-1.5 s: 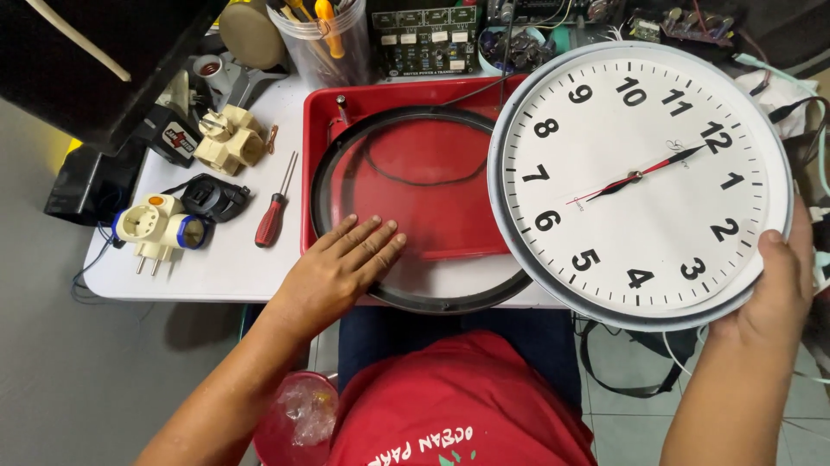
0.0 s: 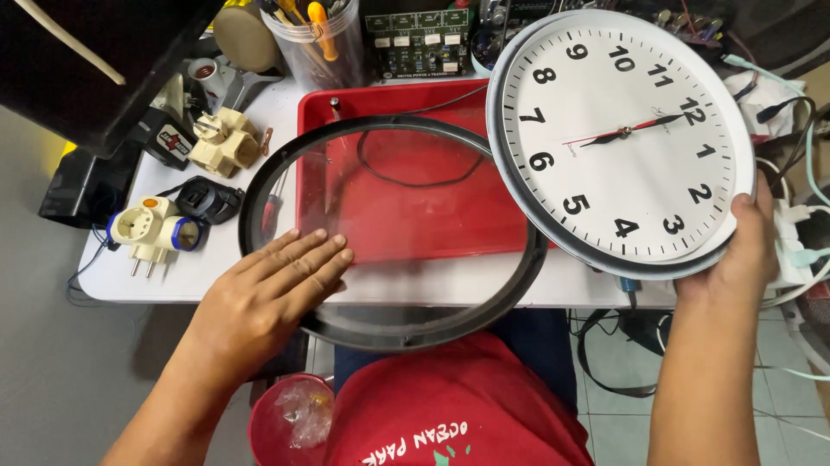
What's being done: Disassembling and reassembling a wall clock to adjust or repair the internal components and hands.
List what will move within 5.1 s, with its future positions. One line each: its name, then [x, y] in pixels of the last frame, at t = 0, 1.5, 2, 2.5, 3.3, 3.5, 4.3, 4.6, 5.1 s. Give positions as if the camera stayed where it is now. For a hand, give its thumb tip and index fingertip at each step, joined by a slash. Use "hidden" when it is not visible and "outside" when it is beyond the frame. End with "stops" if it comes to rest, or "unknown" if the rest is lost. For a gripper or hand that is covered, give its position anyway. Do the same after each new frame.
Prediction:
white clock body with numbered dial: [622, 140] [456, 196] [441, 202] [430, 197] stops
clear clock cover with black rim: [392, 233] [169, 257] [200, 258] [322, 83] [415, 93] [426, 126] [438, 164] [436, 189] [441, 193]
left hand: [335, 286]/[351, 252] [68, 391]/[51, 364] [92, 386]/[92, 349] [204, 177]/[170, 243] [224, 29]/[285, 77] [255, 77]/[315, 97] [297, 102]/[319, 112] [320, 133]/[339, 141] [324, 137]/[340, 139]
right hand: [735, 201]/[744, 152] [538, 126]/[527, 98] [500, 125]/[500, 111] [467, 115]/[468, 54] [578, 65]/[550, 58] [572, 95]/[551, 79] [567, 146]/[552, 127] [544, 171]/[537, 163] [560, 155]/[568, 144]

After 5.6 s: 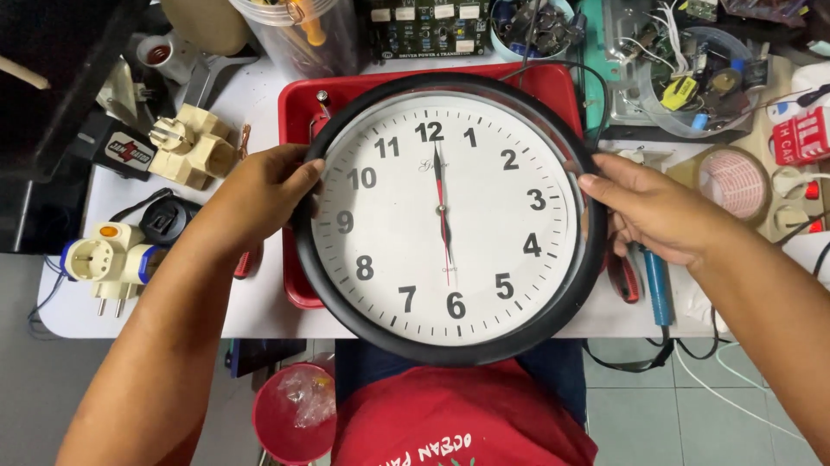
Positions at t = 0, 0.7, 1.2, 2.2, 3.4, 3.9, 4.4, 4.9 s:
clear clock cover with black rim: [449, 217] [453, 209] [447, 193] [462, 212] [494, 35] [490, 49] [491, 46] [501, 36]
left hand: [319, 164]/[328, 178] [328, 147]/[334, 158] [305, 139]/[308, 169] [289, 153]/[295, 129] [325, 116]/[330, 144] [324, 121]/[322, 153] [319, 119]/[318, 150] [321, 121]/[330, 142]
right hand: [582, 184]/[592, 157] [587, 185]/[567, 147] [607, 172]/[600, 158] [598, 208]/[613, 139] [649, 39]/[652, 56] [647, 47]/[645, 66] [667, 44]/[658, 63] [690, 25]/[685, 41]

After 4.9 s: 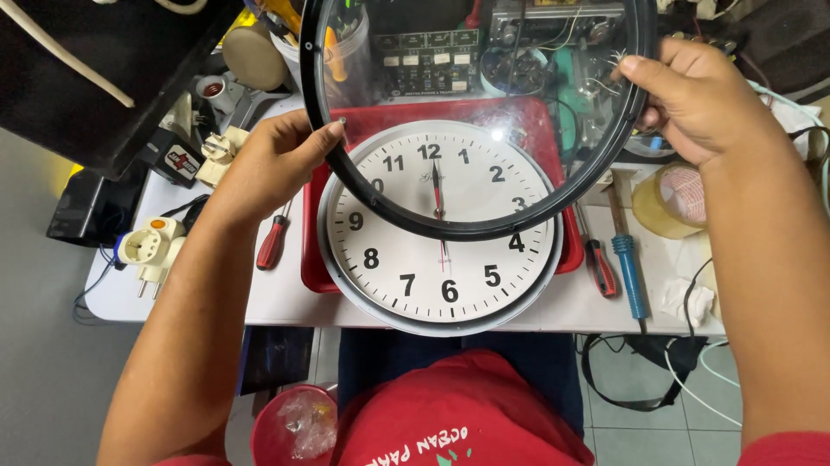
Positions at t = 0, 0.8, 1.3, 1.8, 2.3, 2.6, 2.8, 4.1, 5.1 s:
clear clock cover with black rim: [477, 67] [489, 23] [486, 23] [473, 37] [503, 71] [485, 84] [493, 84] [469, 99] [464, 137]
left hand: [341, 127]/[346, 144] [345, 110]/[348, 106] [380, 101]/[382, 106] [374, 104]/[376, 109] [273, 236]/[284, 227] [269, 280]/[283, 271] [278, 278]/[291, 269] [271, 177]/[196, 91] [303, 153]/[310, 124]
right hand: [623, 62]/[621, 74] [677, 33]/[677, 29] [667, 35]/[648, 17] [643, 65]/[624, 30] [648, 109]/[632, 94] [626, 123]/[603, 94] [632, 123]/[626, 94] [619, 126]/[614, 114] [594, 150]/[585, 128]

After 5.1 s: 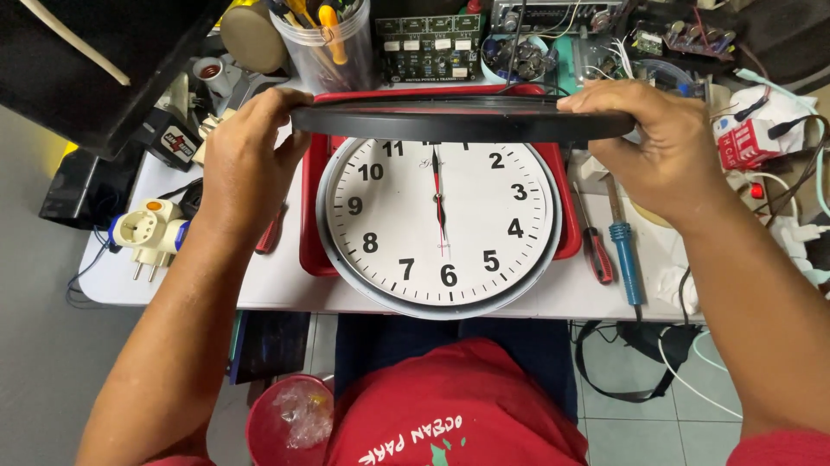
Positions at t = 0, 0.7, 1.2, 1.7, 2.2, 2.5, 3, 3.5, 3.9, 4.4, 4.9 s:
clear clock cover with black rim: [460, 116] [455, 144] [446, 193] [442, 209] [440, 213] [437, 211] [439, 208] [439, 206] [438, 203] [435, 208] [436, 217]
left hand: [298, 133]/[305, 102] [307, 152]/[309, 127] [302, 189]/[317, 179] [315, 216]/[321, 205] [312, 228]/[316, 208] [303, 231]/[321, 207] [328, 280]/[342, 243] [328, 280]/[341, 246] [341, 271]/[344, 247] [357, 289]/[365, 274] [385, 302]/[391, 293]
right hand: [589, 131]/[581, 108] [561, 168]/[561, 143] [553, 221]/[536, 206] [535, 258]/[518, 240] [554, 297]/[514, 252] [541, 304]/[515, 257] [523, 307]/[503, 279] [512, 308]/[507, 275] [527, 277]/[505, 266] [547, 273]/[529, 248] [551, 274]/[543, 236]

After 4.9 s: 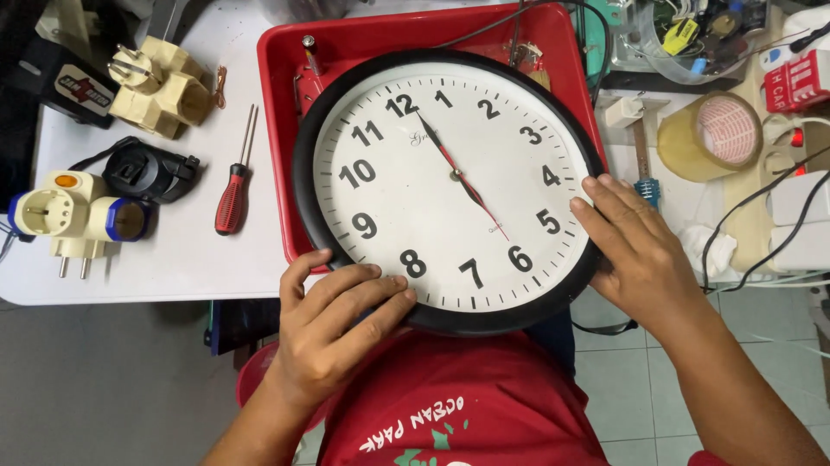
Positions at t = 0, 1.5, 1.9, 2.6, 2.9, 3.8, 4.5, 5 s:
white clock body with numbered dial: [454, 184] [446, 185] [493, 139] [524, 110] [513, 98] [508, 108] [486, 115] [491, 110]
clear clock cover with black rim: [451, 188] [443, 178] [507, 132] [556, 108] [536, 91] [518, 101] [495, 111] [500, 105]
left hand: [405, 308]/[409, 295] [417, 318]/[416, 303] [378, 249]/[382, 231] [346, 149]/[356, 130] [311, 136]/[315, 104] [318, 146]/[322, 132] [318, 137]/[326, 122] [309, 153]/[312, 123]
right hand: [577, 244]/[575, 205] [517, 339]/[557, 261] [648, 246]/[633, 182] [552, 303]/[552, 322] [546, 271]/[555, 191] [545, 240]/[533, 183] [544, 246]/[536, 183] [545, 239]/[534, 181]

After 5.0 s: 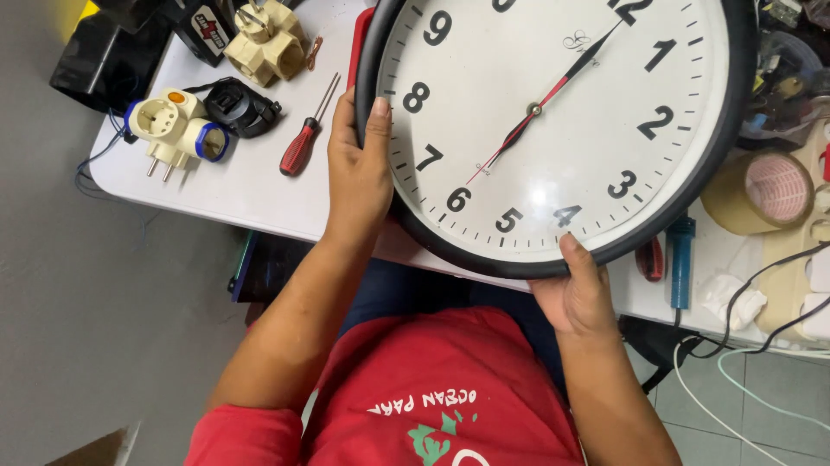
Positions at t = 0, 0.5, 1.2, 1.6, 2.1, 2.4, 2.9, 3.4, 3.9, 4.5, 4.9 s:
white clock body with numbered dial: [542, 106] [561, 87] [551, 59] [554, 59] [551, 56] [547, 59] [545, 63] [543, 64] [544, 61] [542, 63] [532, 65]
clear clock cover with black rim: [551, 101] [571, 79] [554, 51] [557, 51] [555, 48] [551, 51] [549, 55] [547, 56] [548, 54] [547, 46] [533, 56]
left hand: [377, 102]/[384, 82] [367, 137]/[369, 94] [390, 141]/[380, 99] [404, 139]/[386, 95] [396, 131]/[381, 87] [389, 128]/[371, 85] [386, 134]/[368, 94] [385, 135]/[370, 91] [388, 135]/[371, 88] [384, 150]/[363, 98] [385, 141]/[367, 93]
right hand: [566, 238]/[569, 189] [671, 189]/[641, 148] [768, 113]/[692, 83] [771, 113]/[696, 77] [749, 116]/[685, 87] [742, 113]/[683, 85] [741, 115]/[681, 90] [739, 118]/[681, 91] [733, 120]/[682, 89] [696, 132]/[667, 97] [673, 127]/[649, 106]

